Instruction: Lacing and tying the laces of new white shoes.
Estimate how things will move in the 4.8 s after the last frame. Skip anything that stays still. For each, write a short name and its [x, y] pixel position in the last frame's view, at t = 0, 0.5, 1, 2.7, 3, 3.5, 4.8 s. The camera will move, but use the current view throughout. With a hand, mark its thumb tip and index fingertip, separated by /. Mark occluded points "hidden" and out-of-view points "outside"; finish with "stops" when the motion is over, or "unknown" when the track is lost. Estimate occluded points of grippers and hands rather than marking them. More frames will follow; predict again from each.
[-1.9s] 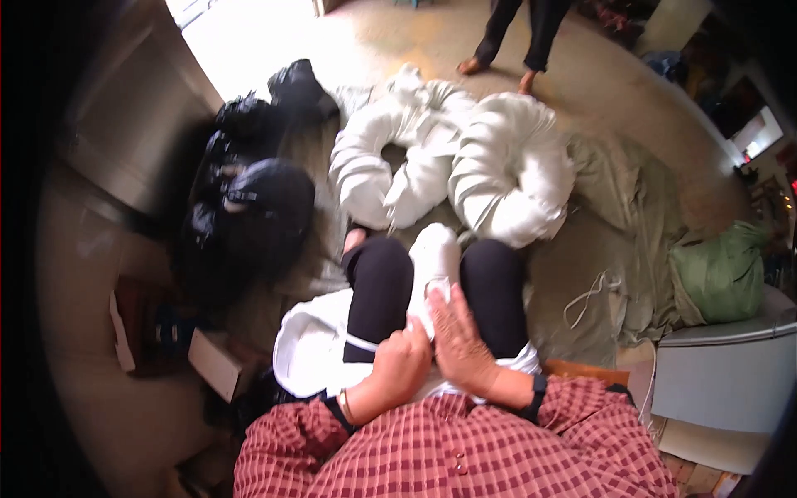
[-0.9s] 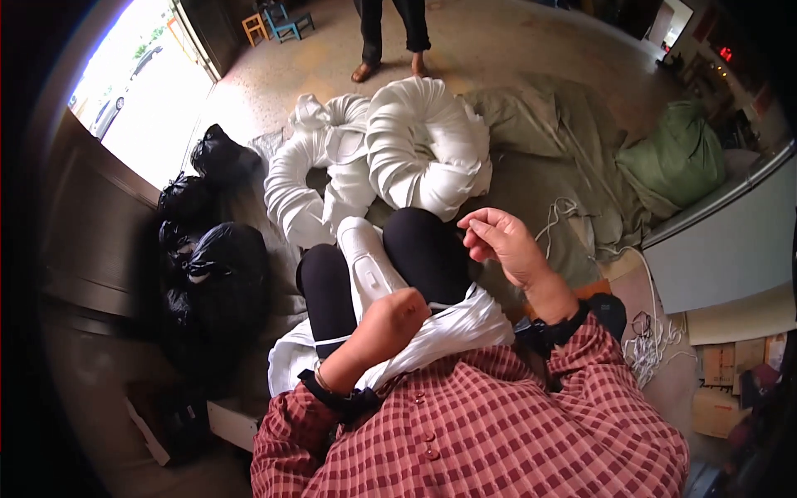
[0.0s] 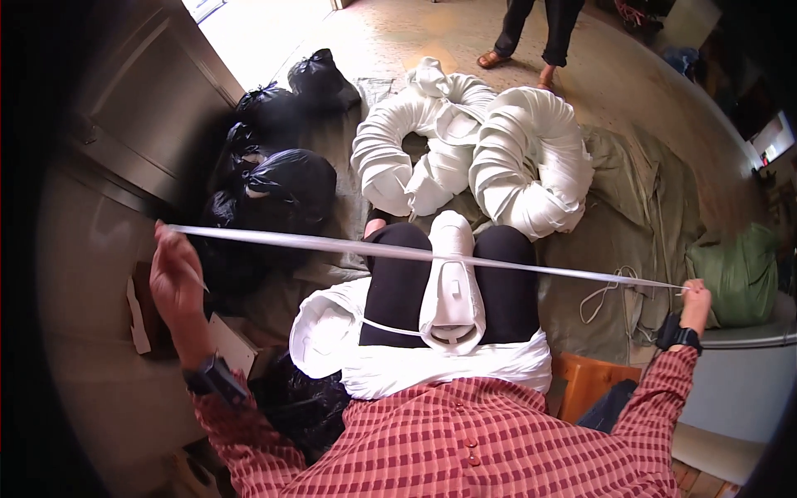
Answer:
white shoelace: [448, 258] [447, 239] [449, 241] [451, 249] [457, 251] [464, 244] [463, 244]
left hand: [163, 240]/[163, 224] [387, 304]/[400, 276] [392, 291]/[406, 279] [431, 282]/[431, 284] [437, 280]/[433, 272] [469, 281]/[458, 276] [456, 283]/[457, 275]
right hand: [693, 272]/[692, 276] [504, 300]/[503, 283] [494, 277]/[494, 272] [476, 279]/[468, 274] [461, 294]/[469, 277] [476, 275]/[479, 272] [470, 282]/[464, 271]

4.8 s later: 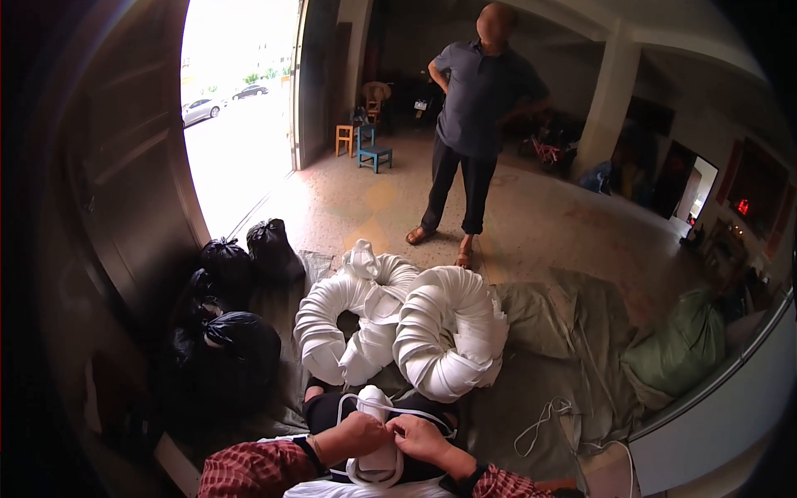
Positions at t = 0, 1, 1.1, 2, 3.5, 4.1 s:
white shoe upper: [375, 442] [376, 438] [375, 439] [373, 440] [373, 417] [373, 417]
left hand: [383, 437]/[384, 430] [362, 440]/[357, 437] [362, 440]/[356, 437] [361, 448]/[357, 447] [382, 431]/[386, 422] [385, 434]/[391, 425]
right hand: [394, 435]/[389, 428] [387, 455]/[378, 442] [386, 457]/[378, 442] [378, 441]/[380, 438] [390, 432]/[385, 430] [388, 436]/[388, 432]

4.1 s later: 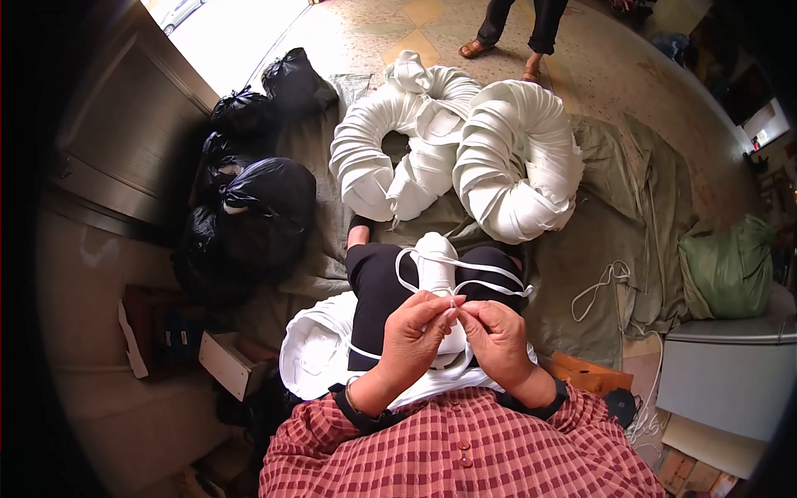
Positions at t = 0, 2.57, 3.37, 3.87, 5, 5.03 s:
white shoelace: [443, 260] [260, 302] [433, 317] [435, 303] [427, 318] [428, 318]
left hand: [453, 313]/[461, 298] [81, 215]/[74, 187] [429, 348]/[441, 329] [435, 338]/[449, 319] [412, 342]/[423, 330] [417, 346]/[425, 336]
right hand: [458, 316]/[457, 309] [420, 349]/[420, 338] [458, 299]/[458, 293] [454, 283]/[455, 276] [449, 268]/[456, 259] [444, 266]/[452, 255]

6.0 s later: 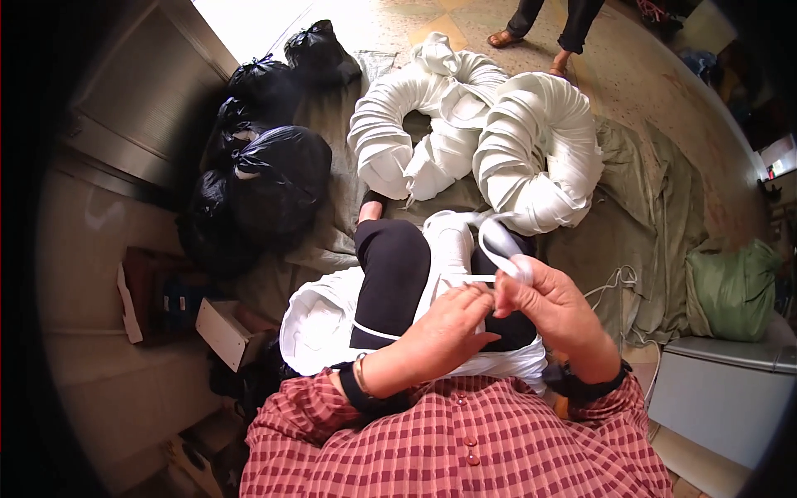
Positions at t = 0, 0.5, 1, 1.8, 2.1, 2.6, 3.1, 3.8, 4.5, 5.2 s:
white shoelace: [488, 268] [449, 284] [445, 281] [451, 280] [451, 284] [461, 277] [463, 275] [465, 274] [473, 274] [475, 274]
white shoe upper: [448, 268] [452, 297] [452, 297] [445, 298] [449, 300] [445, 284] [449, 268] [449, 275] [462, 288] [465, 297]
left hand: [488, 332]/[490, 303] [201, 276]/[200, 285] [376, 292]/[384, 284] [421, 288]/[423, 286] [426, 286]/[419, 288] [436, 294]/[422, 278] [426, 283]/[422, 287] [431, 286]/[428, 277] [436, 289]/[435, 285] [432, 291]/[433, 286]
right hand: [512, 284]/[509, 296] [638, 283]/[633, 287] [529, 283]/[521, 281] [488, 292]/[477, 282] [483, 295]/[480, 286] [469, 296]/[479, 291] [462, 289]/[465, 279] [447, 350]/[442, 348] [503, 273]/[498, 271] [473, 278]/[464, 270]

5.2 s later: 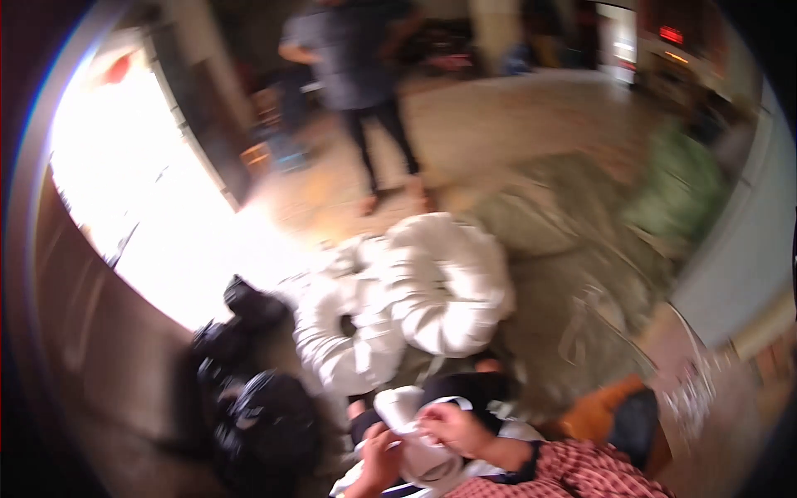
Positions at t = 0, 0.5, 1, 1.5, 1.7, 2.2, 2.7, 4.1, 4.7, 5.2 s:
white shoelace: [421, 417] [411, 419] [420, 406] [400, 423] [388, 428] [384, 433] outside [410, 450] [411, 467] [409, 466]
white shoe upper: [417, 438] [387, 433] [387, 433] [387, 433] [387, 433] [396, 440] [394, 437] [405, 431] stops
left hand: [402, 445]/[400, 442] [418, 429]/[415, 428] [400, 445]/[403, 445] [407, 436]/[409, 435] [407, 444]/[406, 438] [375, 452]/[378, 451] unknown
right hand: [417, 422]/[412, 420] [425, 424]/[420, 423] [404, 445]/[396, 425] [411, 437]/[406, 413] [408, 446]/[403, 420] [423, 448]/[390, 407] [410, 462]/[385, 448] [436, 478]/[429, 474] outside/[438, 493] outside

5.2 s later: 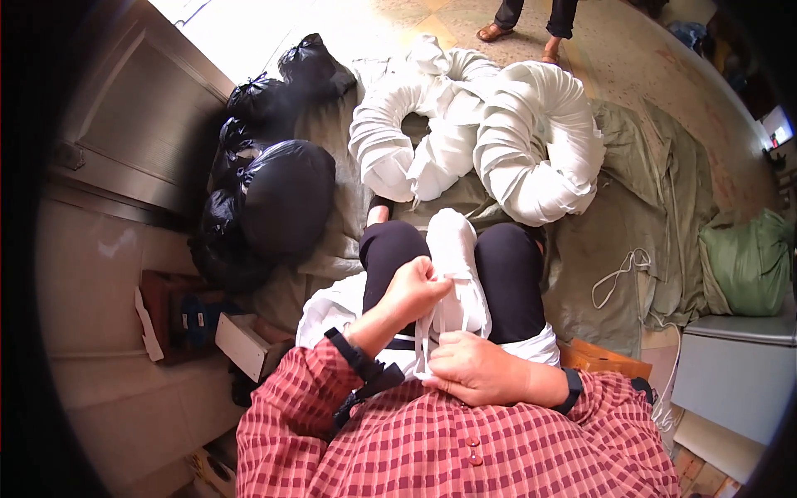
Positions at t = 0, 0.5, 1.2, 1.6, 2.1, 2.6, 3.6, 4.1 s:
white shoelace: [433, 317] [543, 280] [561, 277] [456, 280] [454, 284] [455, 283] [459, 282] [465, 276]
left hand: [452, 279]/[434, 280] [470, 322]/[471, 295] [490, 310]/[480, 307] [339, 273]/[345, 286] [204, 276]/[211, 270] [418, 307]/[423, 299] [442, 303]/[435, 294] [436, 297]/[439, 288]
right hand: [430, 381]/[445, 378] [646, 269]/[605, 302] [641, 258]/[632, 271] [608, 263]/[606, 267] [691, 246]/[683, 240] [500, 290]/[494, 282] [478, 305]/[484, 289] [474, 301]/[470, 284]

